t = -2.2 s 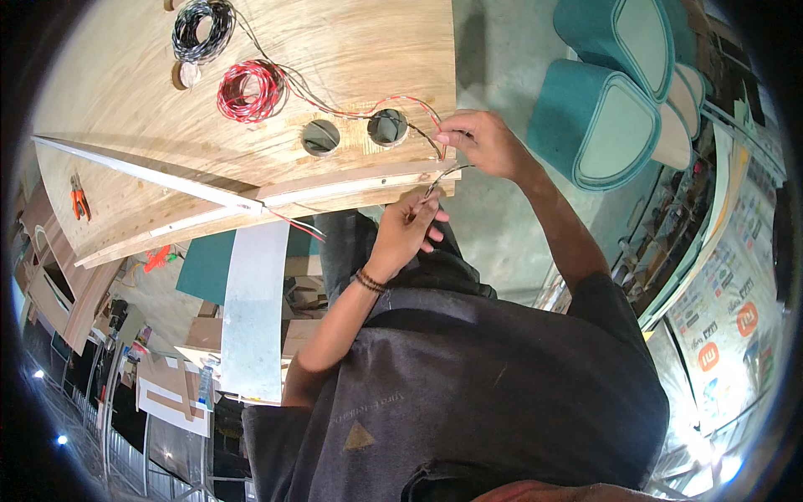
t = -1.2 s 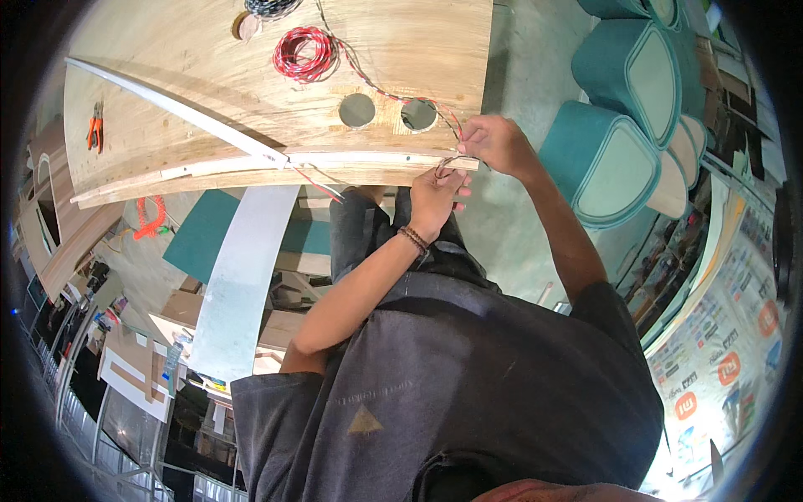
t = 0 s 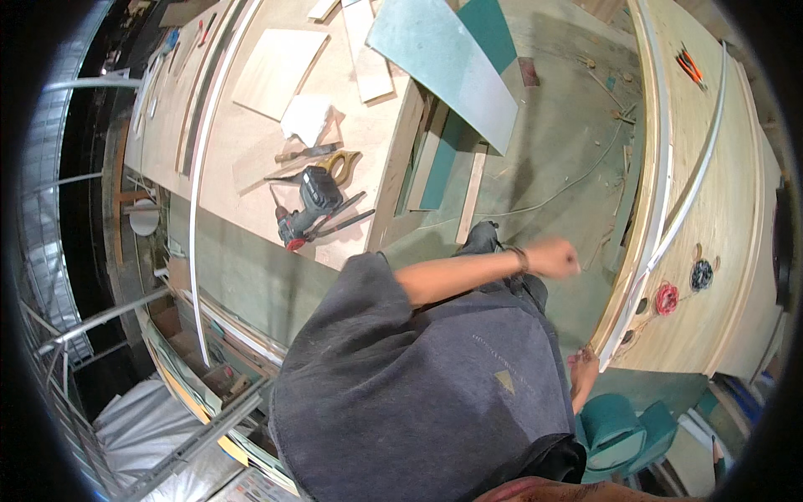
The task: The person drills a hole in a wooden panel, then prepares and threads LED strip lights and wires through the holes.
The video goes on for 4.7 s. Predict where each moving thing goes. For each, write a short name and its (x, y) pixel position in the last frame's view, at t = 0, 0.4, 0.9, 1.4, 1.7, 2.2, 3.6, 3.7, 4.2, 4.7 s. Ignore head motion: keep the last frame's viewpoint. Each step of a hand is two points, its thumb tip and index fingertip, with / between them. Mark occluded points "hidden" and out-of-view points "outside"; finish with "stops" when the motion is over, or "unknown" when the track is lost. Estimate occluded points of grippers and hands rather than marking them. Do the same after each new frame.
orange-handled cutting pliers: (690, 67) (690, 67) (690, 67) (690, 67) (690, 67) (689, 81) (563, 375) (568, 379) (581, 391) (579, 395)
left hand: (570, 268)/(563, 266) (371, 203)/(363, 207) (353, 235)/(339, 221) (481, 176)/(492, 168) (512, 156)/(507, 148) (526, 142)/(515, 133) (597, 375)/(597, 366) (599, 378)/(597, 370) (607, 384)/(605, 380) (603, 389)/(605, 387)
right hand: (582, 348)/(578, 347) (599, 333)/(606, 337) (561, 270)/(572, 266) (649, 190)/(646, 195) (686, 89)/(689, 94) (681, 60)/(685, 75) (568, 373)/(560, 369) (572, 377)/(566, 373) (585, 390)/(582, 388) (581, 393)/(582, 394)

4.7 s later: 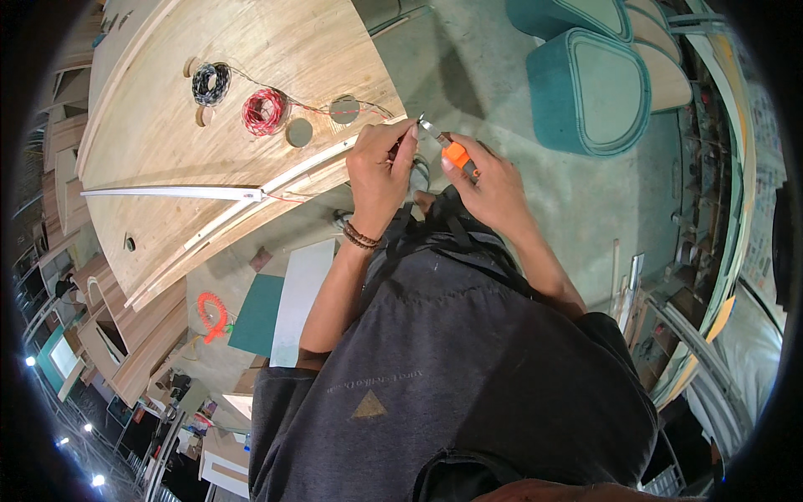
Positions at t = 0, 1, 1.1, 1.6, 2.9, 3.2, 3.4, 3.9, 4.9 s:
orange-handled cutting pliers: (454, 152) (467, 159) (469, 158) (454, 153) (450, 154) (453, 152) (457, 150) (458, 134) (428, 158)
left hand: (414, 133)/(411, 125) (424, 142)/(424, 131) (425, 140)/(424, 131) (408, 122)/(408, 130) (411, 123)/(410, 129) (418, 126)/(417, 130) (423, 125)/(420, 130) (439, 109)/(423, 131) (359, 130)/(368, 150)
right hand: (446, 164)/(451, 139) (459, 168)/(466, 151) (460, 167)/(467, 150) (444, 163)/(452, 140) (438, 164)/(448, 149) (441, 162)/(448, 144) (446, 158)/(454, 139) (446, 145)/(451, 128) (393, 162)/(413, 158)

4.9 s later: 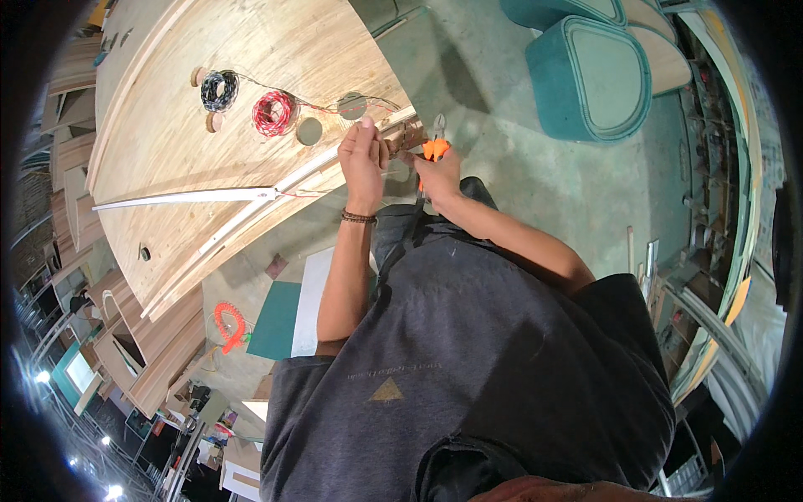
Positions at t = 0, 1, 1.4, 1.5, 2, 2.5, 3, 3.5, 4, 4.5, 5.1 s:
orange-handled cutting pliers: (435, 148) (479, 122) (469, 121) (467, 122) (465, 123) (466, 124) (462, 127) (458, 123) (462, 125) (460, 125) (455, 122)
left hand: (367, 123)/(377, 142) (430, 109)/(432, 101) (429, 100)/(430, 96) (432, 100)/(432, 97) (431, 100)/(429, 99) (433, 103)/(431, 99) (429, 100)/(427, 101) (424, 98)/(424, 102) (428, 99)/(426, 103) (430, 100)/(429, 105) (444, 109)/(415, 122)
right hand: (402, 155)/(422, 150) (459, 124)/(462, 120) (459, 129)/(468, 115) (458, 129)/(467, 115) (455, 130)/(463, 114) (454, 131)/(464, 117) (452, 134)/(461, 122) (446, 130)/(455, 117) (450, 132)/(460, 121) (450, 132)/(458, 120) (444, 130)/(449, 110)

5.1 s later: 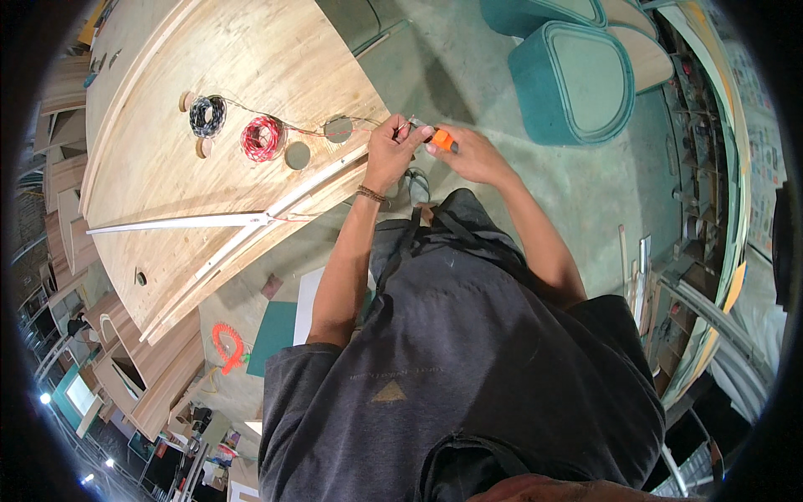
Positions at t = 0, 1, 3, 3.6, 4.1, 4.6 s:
orange-handled cutting pliers: (440, 139) (317, 74) (325, 78) stops
white LED strip: (176, 222) (176, 222) (205, 199) stops
left hand: (429, 127)/(401, 142) (399, 170)/(393, 156) (390, 181)/(387, 175) (377, 163)/(388, 164) (372, 169)/(376, 160) (375, 169)/(374, 166)
right hand: (429, 148)/(434, 127) (333, 78)/(334, 64) (394, 174)/(393, 169) (403, 166)/(404, 161) (396, 167)/(390, 159) (393, 159)/(391, 153)

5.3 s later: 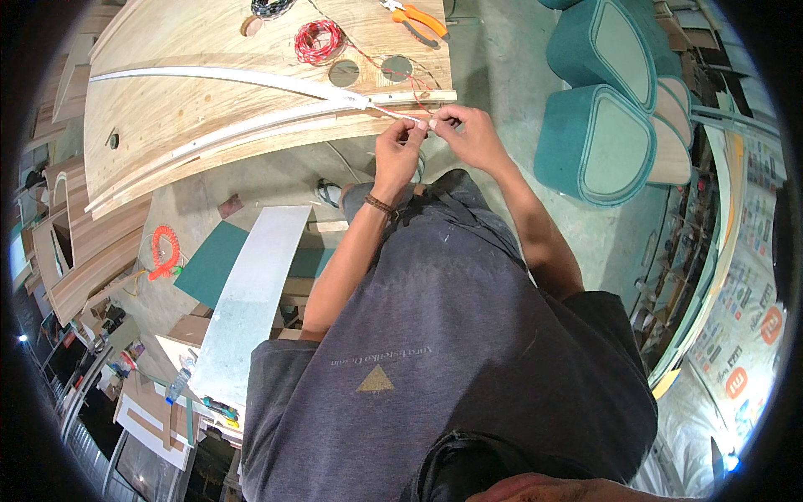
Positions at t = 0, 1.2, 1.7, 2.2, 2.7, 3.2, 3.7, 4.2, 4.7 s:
right hand: (433, 124)/(436, 123) (439, 131)/(433, 122) (435, 132)/(434, 124) (433, 133)/(430, 127) (438, 133)/(430, 124) (428, 129)/(429, 131) (426, 131)/(426, 133) (433, 136)/(432, 127) (427, 136)/(427, 141)

